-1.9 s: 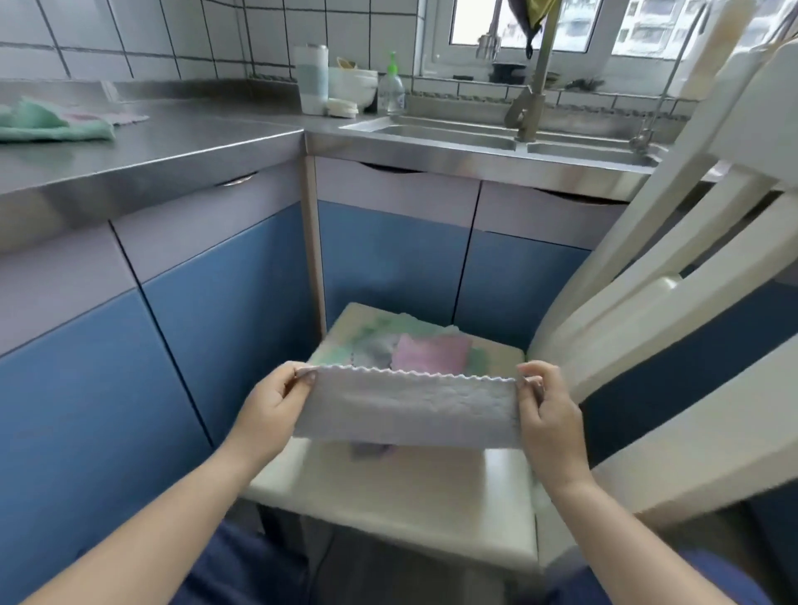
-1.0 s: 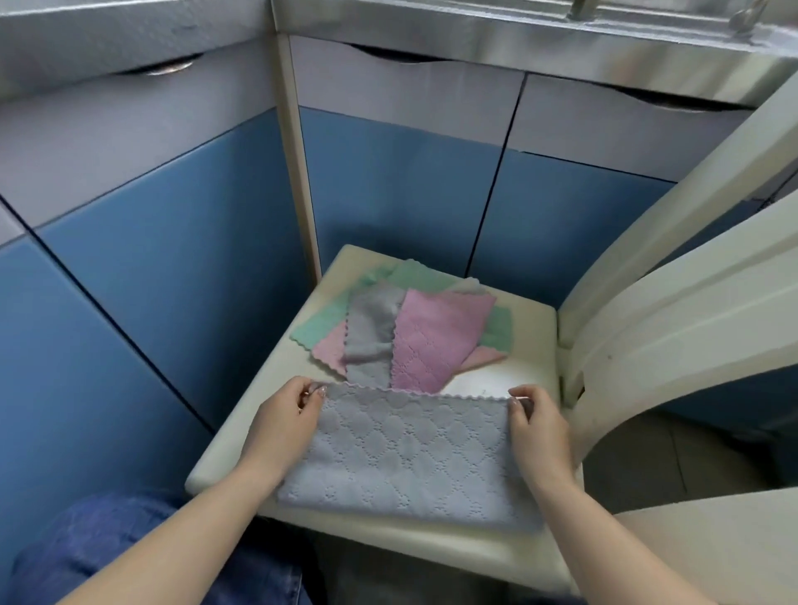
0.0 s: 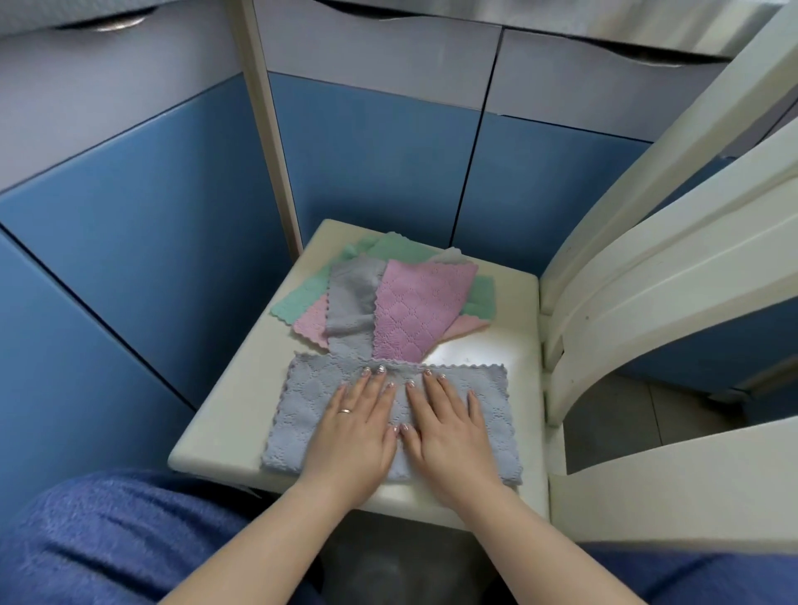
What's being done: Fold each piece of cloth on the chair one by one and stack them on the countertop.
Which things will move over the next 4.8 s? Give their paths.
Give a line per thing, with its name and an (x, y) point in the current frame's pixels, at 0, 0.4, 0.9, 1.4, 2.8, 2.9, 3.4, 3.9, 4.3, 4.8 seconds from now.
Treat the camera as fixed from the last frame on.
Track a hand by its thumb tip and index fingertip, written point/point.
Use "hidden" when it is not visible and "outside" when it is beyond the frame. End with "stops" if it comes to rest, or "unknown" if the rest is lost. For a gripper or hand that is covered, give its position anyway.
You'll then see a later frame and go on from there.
grey cloth with purple underside: (394, 418) (394, 418) (394, 418) (384, 423) (461, 452) (461, 453) (434, 468) (461, 423) stops
left hand: (389, 432)/(378, 402) (351, 409)/(319, 366) (338, 391)/(341, 356) (281, 389)/(287, 366) (396, 470)/(425, 433) (389, 512)/(429, 463) (360, 512)/(400, 479) (416, 413)/(411, 423) (413, 389)/(398, 408) (405, 391)/(398, 364)
right hand: (404, 430)/(415, 406) (454, 424)/(475, 377) (378, 362)/(369, 339) (368, 359)/(371, 351) (493, 419)/(505, 386) (489, 445)/(483, 409) (505, 570)/(461, 497) (498, 449)/(489, 451) (503, 422)/(496, 430) (500, 438)/(525, 405)

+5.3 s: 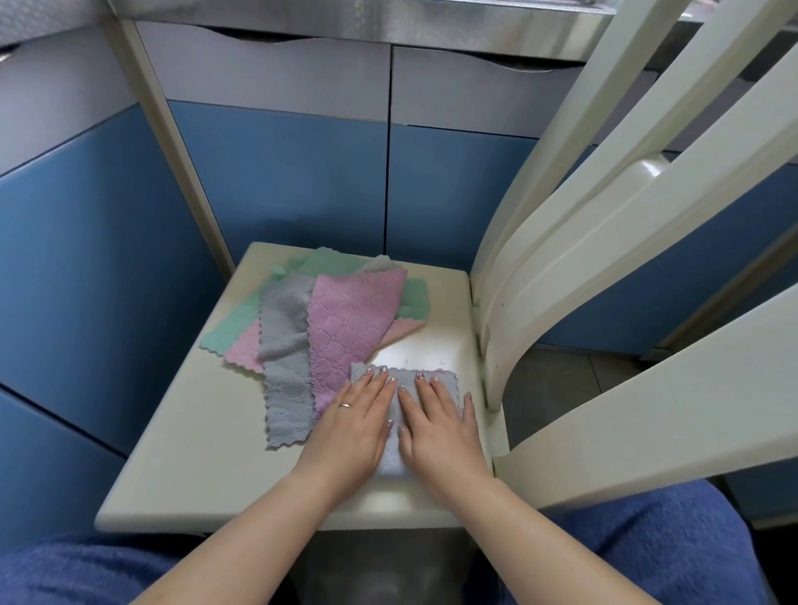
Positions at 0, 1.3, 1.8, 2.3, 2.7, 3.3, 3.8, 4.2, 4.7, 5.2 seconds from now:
grey cloth with purple underside: (399, 418) (342, 418) outside hidden hidden hidden hidden hidden hidden hidden
left hand: (384, 425)/(384, 400) (276, 396)/(270, 379) outside unknown
right hand: (401, 443)/(402, 434) (387, 386)/(375, 362) outside unknown

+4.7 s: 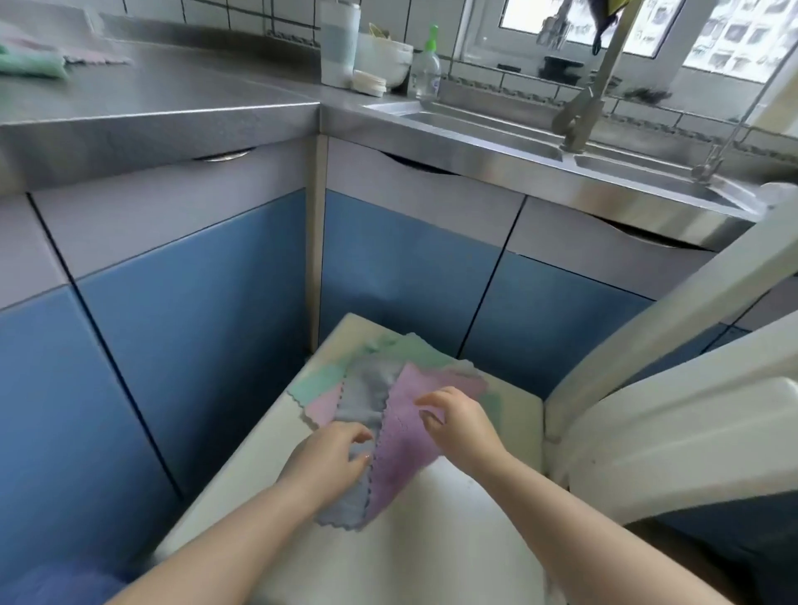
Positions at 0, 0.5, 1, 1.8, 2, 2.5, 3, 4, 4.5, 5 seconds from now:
purple cloth with grey underside: (389, 430) (393, 426) (419, 396) (451, 302) (453, 333) (382, 600) (387, 572) (382, 561) stops
left hand: (366, 448)/(373, 431) (389, 457)/(374, 461) (340, 414)/(351, 419) (324, 187)/(339, 183) (312, 254)/(330, 252) (268, 557)/(261, 568) (296, 492)/(283, 515) (314, 497)/(316, 470) (375, 568)/(355, 525) (331, 548)/(304, 468)
right hand: (426, 408)/(412, 398) (412, 414)/(403, 409) (499, 348)/(483, 346) (604, 214)/(598, 214) (611, 285)/(605, 288) (511, 562)/(505, 570) (504, 528)/(503, 538) (474, 549)/(485, 514) (392, 570)/(406, 523) (431, 570)/(458, 511)

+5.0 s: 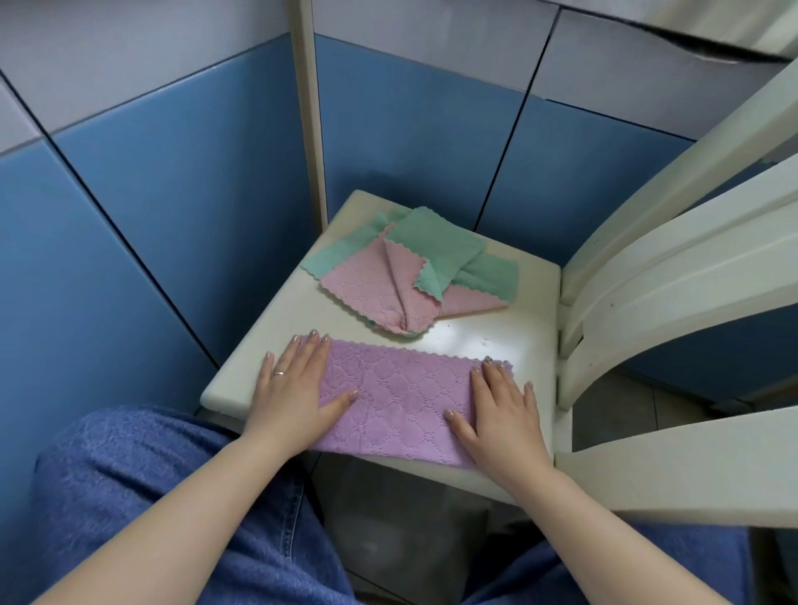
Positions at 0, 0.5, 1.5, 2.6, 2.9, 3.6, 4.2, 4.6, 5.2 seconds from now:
purple cloth with grey underside: (401, 403) (383, 403) (462, 394) (448, 433) (464, 410) (457, 396) stops
left hand: (355, 388)/(325, 329) (269, 377)/(244, 335) (423, 364)/(411, 315) (389, 446)/(400, 441) (413, 394)/(394, 414) (411, 367)/(396, 390) (411, 368)/(396, 383) (411, 364)/(404, 357) (450, 381)/(439, 334)
right hand: (448, 404)/(473, 361) (365, 357)/(360, 340) (500, 340)/(507, 345) (494, 503)/(469, 470) (509, 434)/(495, 452) (506, 398)/(500, 413) (508, 397)/(507, 414) (499, 408)/(515, 376) (465, 389)/(478, 349)

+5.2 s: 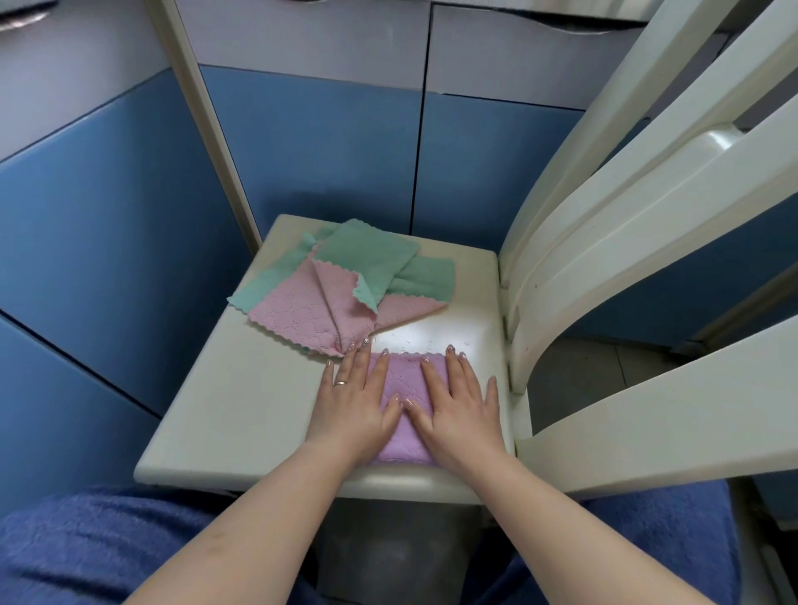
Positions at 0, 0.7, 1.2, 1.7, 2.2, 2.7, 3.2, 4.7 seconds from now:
purple cloth with grey underside: (405, 402) (396, 416) (335, 423) outside hidden hidden outside outside
left hand: (396, 395)/(383, 347) (347, 399)/(332, 377) (285, 406)/(286, 385) outside unknown
right hand: (411, 400)/(423, 354) (436, 407)/(443, 384) (378, 405)/(373, 384) (73, 202)/(10, 163) unknown

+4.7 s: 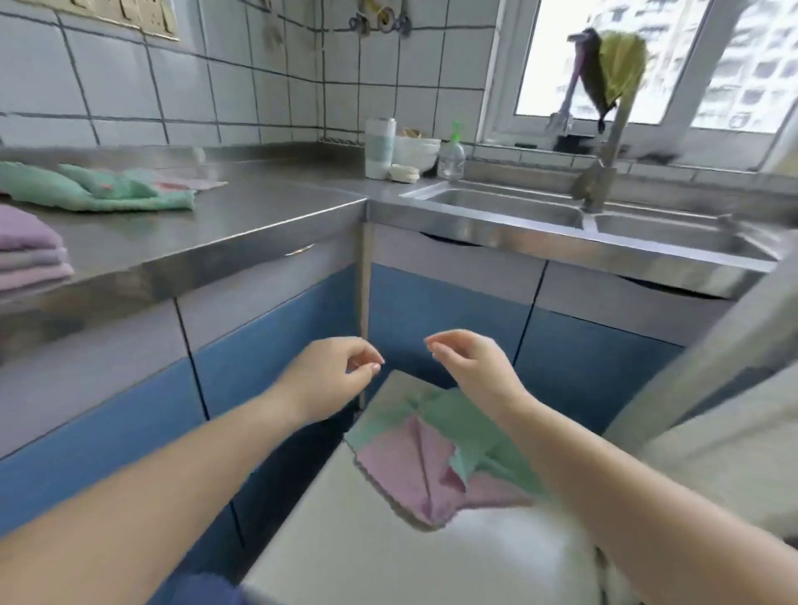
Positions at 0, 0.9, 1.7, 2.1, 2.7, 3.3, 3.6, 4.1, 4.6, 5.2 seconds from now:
green cloth with pink underside: (430, 459) (427, 453) (478, 361) (460, 356) outside outside (441, 593) (442, 586) stops
left hand: (377, 363)/(384, 366) (379, 478)/(391, 474) (385, 297)/(379, 302) (356, 286)/(359, 288) (326, 548)/(324, 558) (346, 530)/(344, 530) (357, 510)/(355, 516) (359, 511)/(351, 488) (436, 593)/(426, 551) (410, 550)/(384, 490)
right hand: (433, 343)/(421, 341) (472, 465)/(474, 459) (571, 315)/(569, 312) (563, 300)/(561, 302) (549, 570)/outside (541, 555)/(550, 577) (535, 546)/(544, 561) (525, 537)/(546, 522) (446, 593)/(453, 545) (492, 575)/(511, 526)

